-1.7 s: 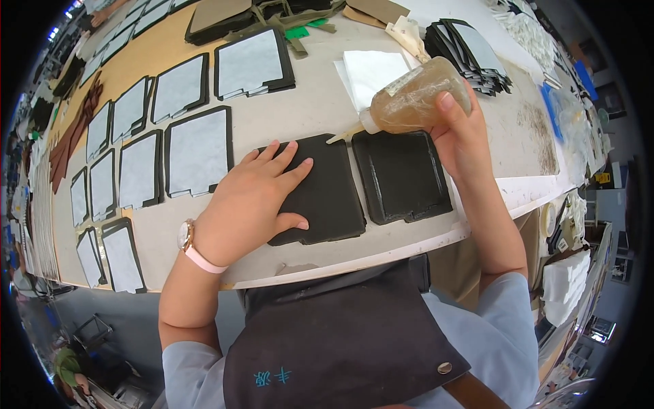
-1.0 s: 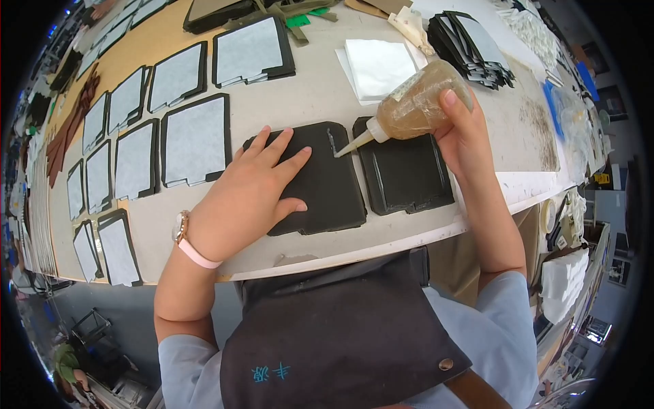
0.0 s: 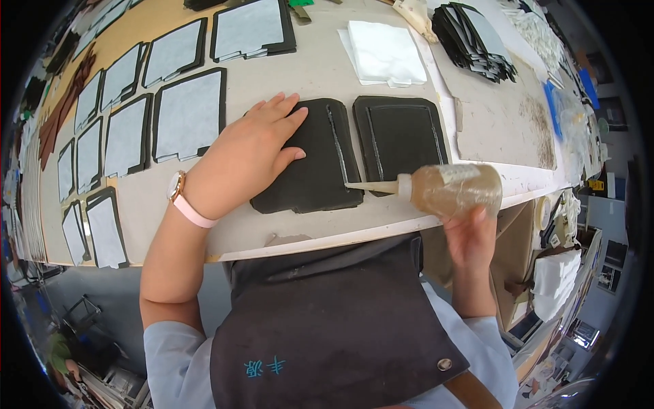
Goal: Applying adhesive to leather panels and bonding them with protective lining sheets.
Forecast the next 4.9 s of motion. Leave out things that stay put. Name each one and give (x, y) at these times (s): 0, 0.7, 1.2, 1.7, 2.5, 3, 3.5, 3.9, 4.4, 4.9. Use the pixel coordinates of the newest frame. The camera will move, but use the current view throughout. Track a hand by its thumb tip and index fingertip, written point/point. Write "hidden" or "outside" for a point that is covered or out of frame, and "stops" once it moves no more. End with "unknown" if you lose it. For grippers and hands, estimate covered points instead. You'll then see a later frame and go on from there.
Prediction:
plastic bottle of amber glue: (452, 190) (435, 214) (414, 218) (422, 145) (377, 138) (367, 57) (331, 71) (345, 122) (329, 70) (368, 79)
left hand: (292, 151)/(303, 110) (248, 127)/(257, 105) (249, 119)/(254, 104) (243, 119)/(246, 111) (245, 113)/(250, 108) stops
right hand: (484, 207)/(469, 167) (453, 246)/(463, 189) (433, 254)/(445, 184) (437, 160)/(455, 137) (377, 156)/(415, 121) (415, 43)/(398, 36) (368, 50)/(367, 37) (389, 97)/(368, 74) (375, 49)/(364, 39) (426, 54)/(380, 48)

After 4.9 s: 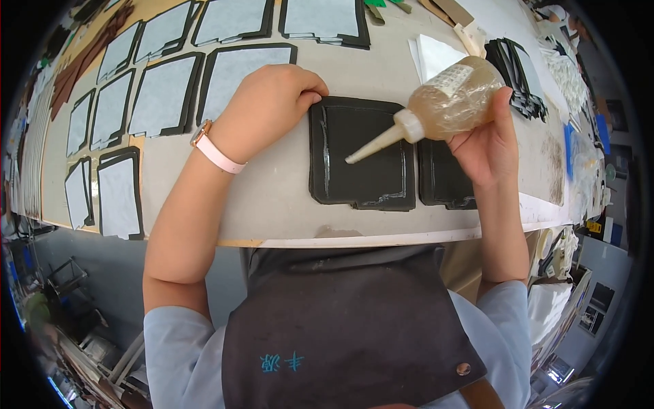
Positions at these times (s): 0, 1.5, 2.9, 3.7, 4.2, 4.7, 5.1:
plastic bottle of amber glue: (452, 100) (527, 151) (530, 177) stops
white lining sheet: (439, 53) (439, 53) (461, 65) (574, 178) (519, 187) (492, 177) (488, 175)
left hand: (311, 95)/(318, 90) (310, 97)/(316, 92) (395, 74)/(407, 70) (528, 154)/(512, 125) (451, 171)/(470, 153) (428, 171)/(437, 158) (426, 170)/(434, 158)
right hand: (500, 93)/(454, 71) (552, 144)/(523, 122) (425, 76)/(419, 72) (510, 164)/(532, 140) (490, 167)/(480, 154) (467, 164)/(477, 162) (461, 164)/(473, 162)

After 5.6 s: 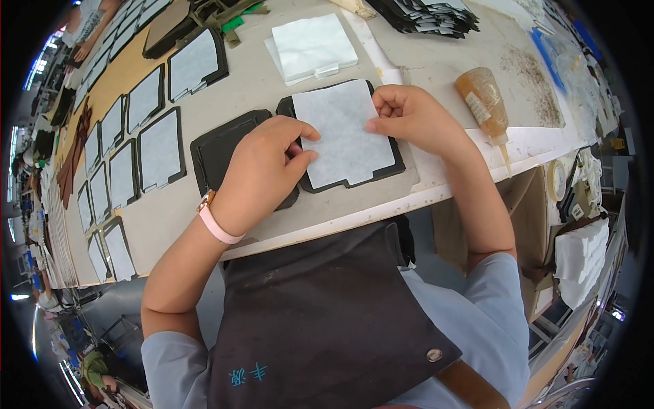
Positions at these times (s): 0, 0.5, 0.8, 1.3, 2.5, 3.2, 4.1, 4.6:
left hand: (308, 156)/(311, 141) (306, 158)/(311, 141) (307, 159)/(312, 142) (293, 164)/(299, 146) (338, 187)/(357, 180) (331, 159)/(354, 139) (267, 140)/(289, 118) (268, 137)/(292, 116)
right hand: (365, 130)/(379, 121) (367, 130)/(381, 123) (367, 129)/(381, 124) (369, 130)/(381, 123) (413, 135)/(401, 126) (399, 150)/(382, 129) (329, 145)/(323, 84) (309, 54)/(301, 47)

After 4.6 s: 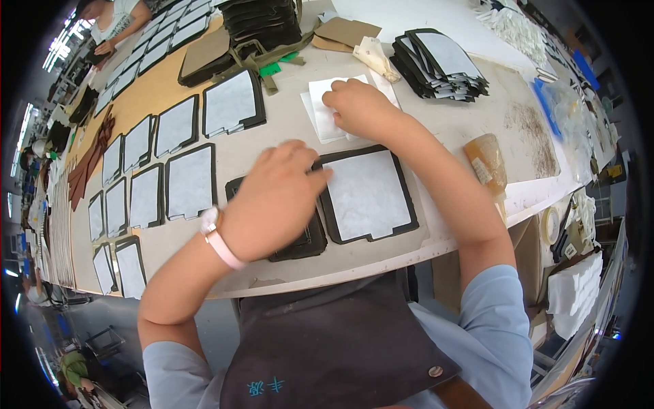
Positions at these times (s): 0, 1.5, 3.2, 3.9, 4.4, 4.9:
white lining sheet: (339, 107) (265, 204) (280, 210) (273, 214) stops
left hand: (302, 191)/(325, 174) (251, 217)/(220, 154) unknown
right hand: (338, 112)/(330, 104) (277, 204)/(273, 195) (305, 206)/(305, 197) (301, 209)/(316, 203) (303, 212)/(312, 202) (303, 205)/(311, 200)

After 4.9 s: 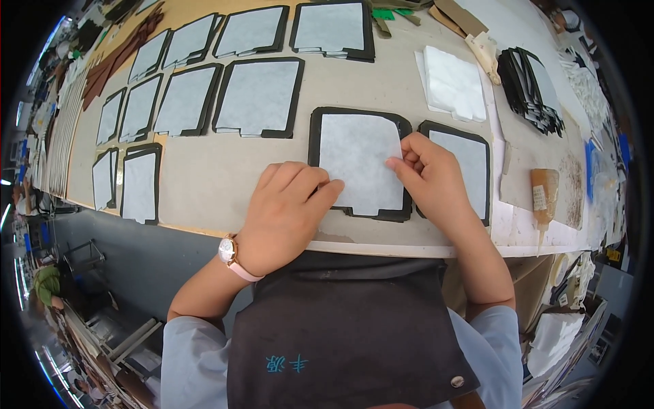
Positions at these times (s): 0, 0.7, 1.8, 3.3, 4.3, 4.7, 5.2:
black leather panel: (360, 164) (360, 164) (360, 164) (360, 164) (364, 159) (352, 137) (180, 90)
black leather panel: (459, 169) (459, 169) (459, 169) (459, 169) (458, 174) (459, 171) (248, 70)
white lining sheet: (463, 167) (463, 167) (463, 167) (463, 167) (458, 174) (458, 171) (246, 70)
white lining sheet: (361, 163) (362, 163) (359, 161) (362, 160) (363, 159) (356, 138) (178, 91)
left hand: (317, 204)/(339, 184) (322, 183)/(334, 166) (349, 187)/(377, 162) (306, 136)/(328, 113) (362, 216)/(364, 207) (343, 164)/(343, 157) (162, 116)/(160, 113)
right hand: (391, 163)/(400, 161) (408, 155)/(420, 136) (393, 193)/(396, 168) (343, 270)/(326, 211) (463, 231)/(466, 207) (471, 220)/(472, 214) (279, 101)/(257, 90)

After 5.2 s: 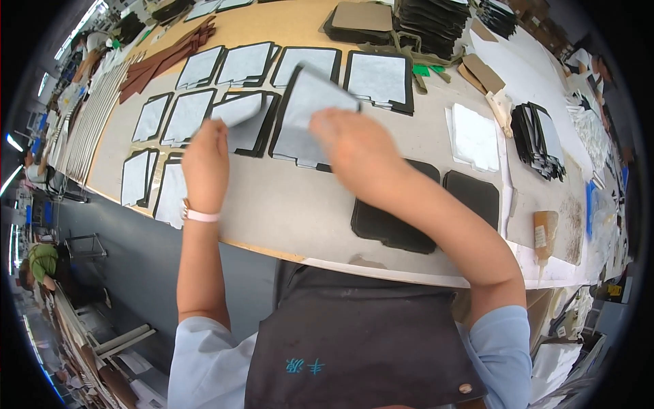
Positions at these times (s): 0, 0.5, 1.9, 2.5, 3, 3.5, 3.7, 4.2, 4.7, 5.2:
plastic bottle of amber glue: (545, 234) (545, 234) (551, 197) (552, 198) (547, 194) (544, 200) (543, 202) (539, 218) (540, 261) (513, 299)
black leather panel: (240, 109) (246, 117) (258, 121) stops
black leather panel: (317, 107) (323, 130) stops
white lining sheet: (317, 107) (323, 130) stops
white lining sheet: (238, 109) (245, 117) (257, 120) stops
left hand: (220, 129)/(218, 126) (233, 155)/(230, 143) (430, 252)/(457, 237) stops
right hand: (340, 140)/(325, 127) (325, 189)/(315, 151) (560, 202)/(559, 185) (566, 200)/(557, 183) (559, 195)/(553, 179) (558, 197)/(549, 184) (557, 200)/(548, 187) (555, 215)/(545, 198) (556, 276)/(546, 250) (521, 316)/(530, 295)

